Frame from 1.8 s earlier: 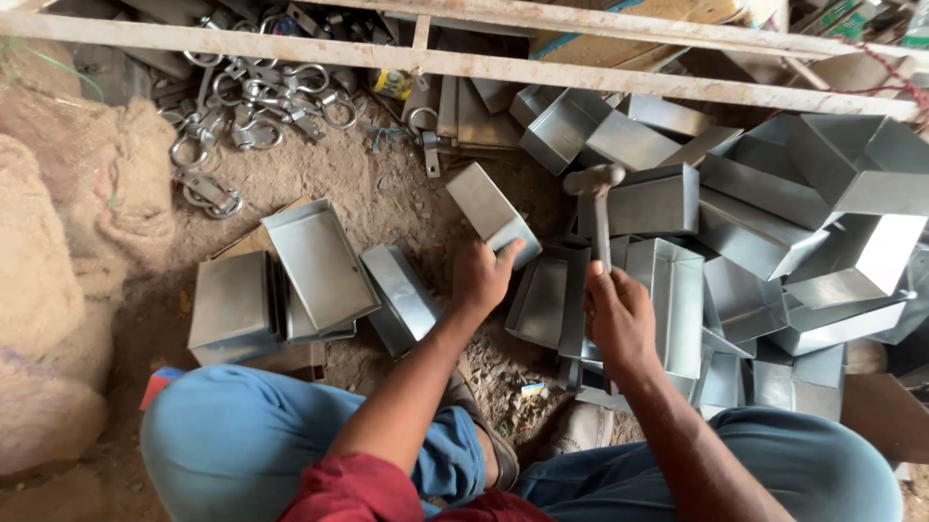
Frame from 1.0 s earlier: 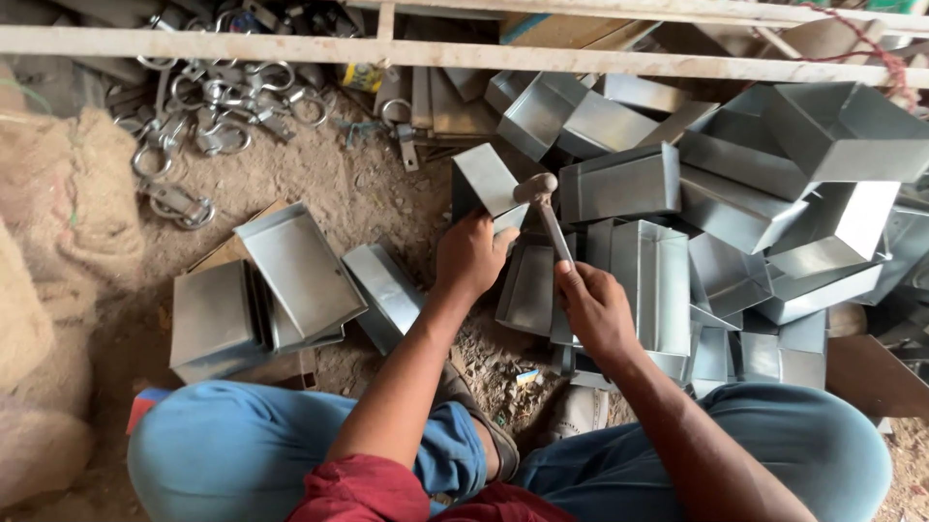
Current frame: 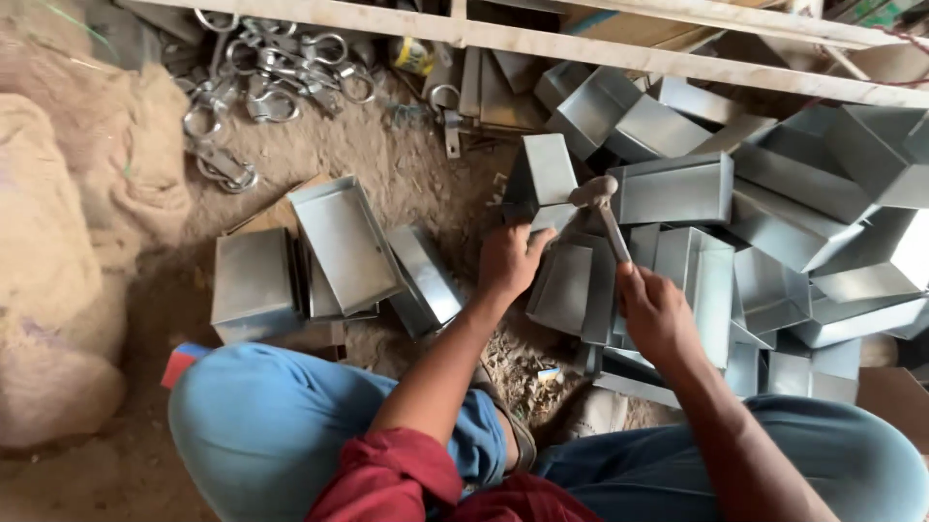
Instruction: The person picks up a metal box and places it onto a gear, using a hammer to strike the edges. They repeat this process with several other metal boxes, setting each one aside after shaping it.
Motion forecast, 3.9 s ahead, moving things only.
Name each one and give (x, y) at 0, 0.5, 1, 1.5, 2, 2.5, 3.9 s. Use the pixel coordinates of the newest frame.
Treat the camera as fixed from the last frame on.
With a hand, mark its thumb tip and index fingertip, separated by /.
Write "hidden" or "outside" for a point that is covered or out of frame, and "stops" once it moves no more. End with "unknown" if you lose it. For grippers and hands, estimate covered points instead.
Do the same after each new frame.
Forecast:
ball-peen hammer: (611, 228) (770, 258) (589, 228) (599, 234) (601, 237) (717, 215) (604, 239)
right hand: (624, 263)/(623, 304) (704, 288)/(671, 297) (610, 261)/(612, 302) (630, 271)/(630, 313) (621, 275)/(623, 318) (665, 271)/(659, 235) (636, 288)/(633, 264)

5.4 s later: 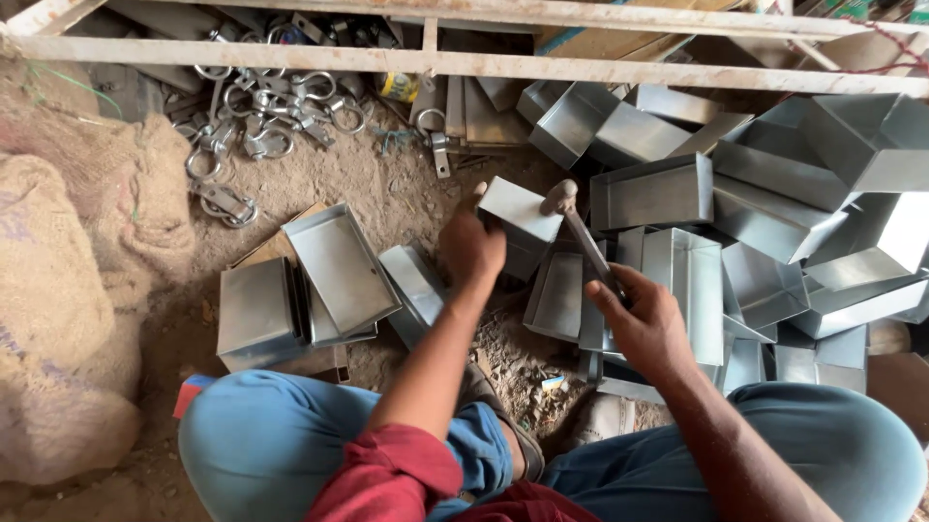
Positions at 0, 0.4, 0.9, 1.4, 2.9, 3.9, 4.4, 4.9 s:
ball-peen hammer: (581, 235) (581, 232) (773, 172) (622, 175) (743, 230) (565, 247) (659, 251) (557, 249)
open rectangular sheet-metal box: (520, 225) (531, 233) (557, 213) (549, 213) (490, 218) (485, 211) stops
left hand: (493, 223)/(485, 201) (505, 219)/(509, 202) (524, 221)/(517, 201) (518, 225)/(508, 205) (496, 231)/(529, 213) (498, 223)/(527, 194) (497, 211)/(506, 206) (502, 202)/(507, 202)
right hand: (591, 289)/(601, 280) (589, 288)/(597, 279) (697, 239)/(700, 202) (618, 260)/(624, 207) (704, 289)/(671, 275) (580, 279)/(594, 302) (614, 272)/(600, 292) (583, 271)/(581, 302)

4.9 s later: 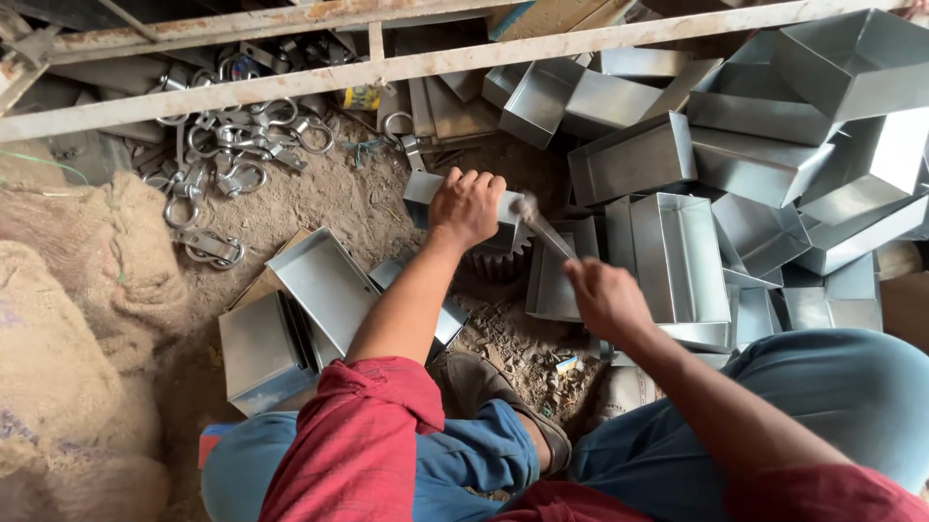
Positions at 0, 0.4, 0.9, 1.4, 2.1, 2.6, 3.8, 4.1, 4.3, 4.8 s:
ball-peen hammer: (549, 233) (550, 232) (548, 230) (562, 214) (567, 215) (570, 202) (610, 185) (652, 165) (636, 171) (563, 233)
open rectangular sheet-metal box: (464, 207) (466, 205) (468, 210) (470, 205) (470, 214) (478, 219) (468, 210) (481, 225) (511, 233) (494, 283)
left hand: (486, 194)/(492, 194) (489, 195)/(495, 191) (493, 199)/(496, 192) (499, 195)/(500, 191) (492, 200)/(497, 195) (499, 211)/(508, 205) (491, 204)/(497, 195) (495, 210)/(500, 192) (498, 206)/(498, 189) (435, 256)/(443, 245)
right hand: (578, 252)/(582, 283) (578, 249)/(583, 269) (570, 249)/(584, 277) (580, 254)/(586, 282) (586, 250)/(590, 280) (588, 233)/(588, 259) (627, 240)/(621, 278) (664, 226)/(649, 266) (644, 236)/(633, 264) (567, 328)/(567, 277)

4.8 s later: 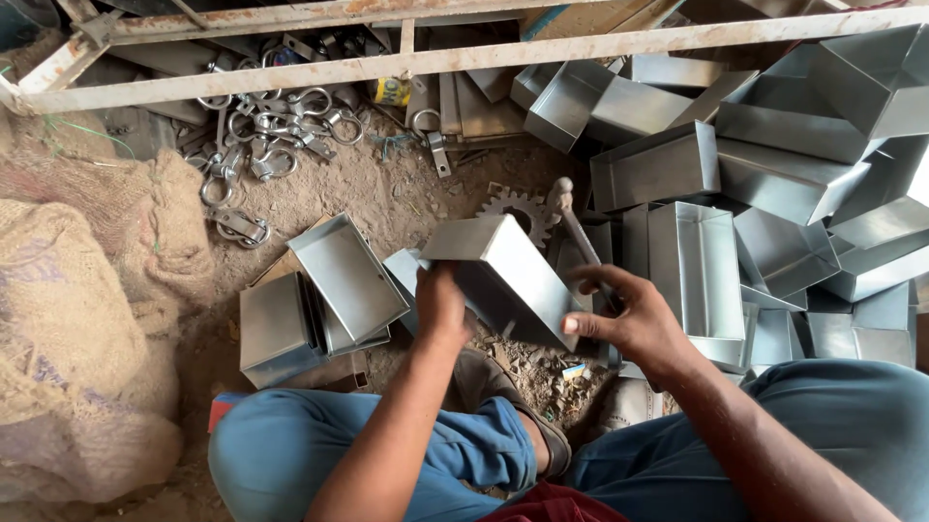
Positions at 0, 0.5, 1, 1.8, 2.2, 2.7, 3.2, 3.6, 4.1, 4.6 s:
ball-peen hammer: (578, 235) (569, 217) (651, 204) (588, 225) (568, 227) (618, 213) (651, 199) (610, 184) (599, 167) (539, 196)
open rectangular sheet-metal box: (505, 280) (518, 269) (553, 254) (486, 222) (489, 225) (522, 235) (550, 263) (554, 242) (553, 210) (558, 210)
left hand: (448, 248)/(457, 238) (465, 265)/(489, 260) (496, 280)/(477, 284) (442, 173)/(440, 181) (442, 176)/(442, 172) (461, 190)/(462, 180) (519, 243)/(500, 190) (517, 227)/(531, 192) (520, 224)/(506, 194) (523, 229)/(506, 198)
right hand: (574, 330)/(578, 280) (559, 315)/(572, 271) (604, 269)/(600, 266) (594, 272)/(605, 236) (594, 271)/(587, 232) (592, 268)/(598, 240) (582, 274)/(596, 263) (585, 271)/(629, 200) (622, 244)/(625, 189) (583, 254)/(563, 205)

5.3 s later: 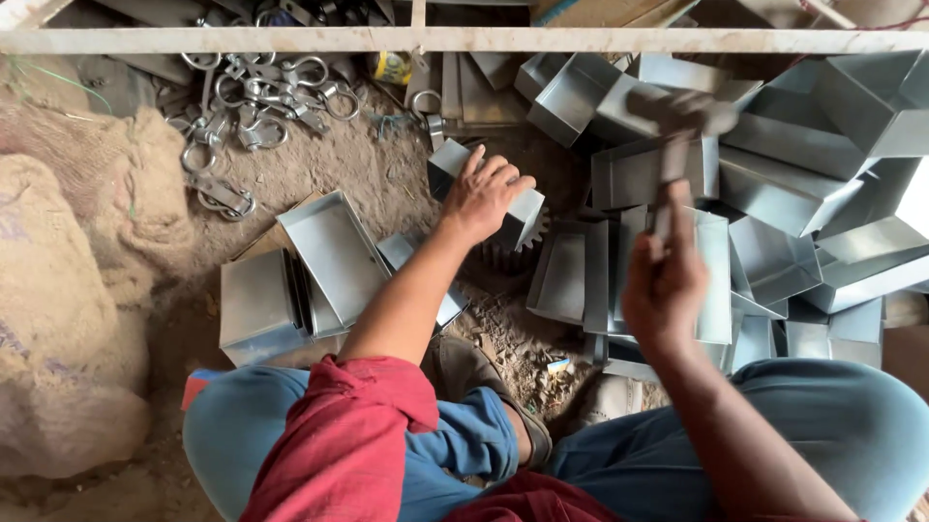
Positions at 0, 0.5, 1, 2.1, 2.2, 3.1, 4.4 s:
ball-peen hammer: (672, 160) (587, 215) (574, 212) (626, 169) (645, 163) (581, 191) (631, 169)
open rectangular sheet-metal box: (483, 194) (486, 195) (483, 197) (493, 202) (514, 177) (514, 184) (488, 206)
left hand: (502, 184)/(527, 180) (506, 188)/(527, 184) (496, 193)/(524, 180) (509, 225)/(503, 230) (519, 211)/(505, 221) (528, 211)/(512, 220) (525, 165)/(509, 186)
right hand: (638, 240)/(664, 191) (597, 259)/(590, 233) (590, 258)/(593, 205) (613, 229)/(642, 181) (624, 230)/(656, 178) (606, 254)/(600, 202) (635, 243)/(653, 189)

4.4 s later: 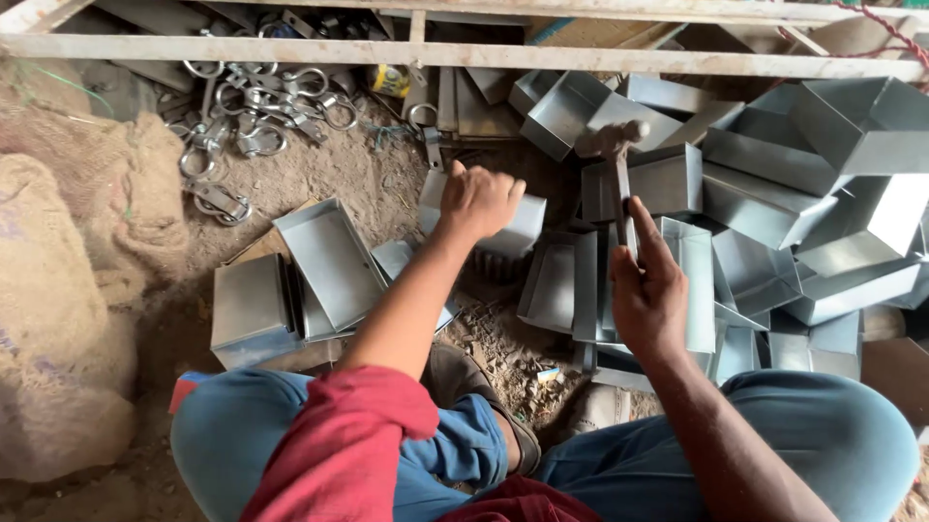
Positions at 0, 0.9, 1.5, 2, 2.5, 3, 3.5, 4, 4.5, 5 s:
ball-peen hammer: (621, 181) (585, 199) (590, 194) (635, 174) (587, 184) (546, 207) (537, 216) (594, 185) stops
open rectangular sheet-metal box: (482, 215) (476, 213) (476, 219) (519, 181) (513, 186) (513, 185) (513, 180) (513, 183) (501, 204) (493, 216)
left hand: (519, 176)/(502, 196) (508, 191)/(503, 203) (521, 208)/(506, 201) (523, 189)/(516, 192) (533, 211)/(514, 225) (535, 207)/(519, 221) (533, 203)/(520, 206) (534, 206)/(518, 219) (515, 189)/(505, 217) (462, 181)/(468, 187)
right hand: (624, 253)/(642, 201) (590, 258)/(595, 213) (596, 252)/(616, 199) (626, 243)/(651, 187) (594, 259)/(594, 204) (576, 269)/(563, 217) (568, 273)/(557, 222) (604, 252)/(617, 198) stops

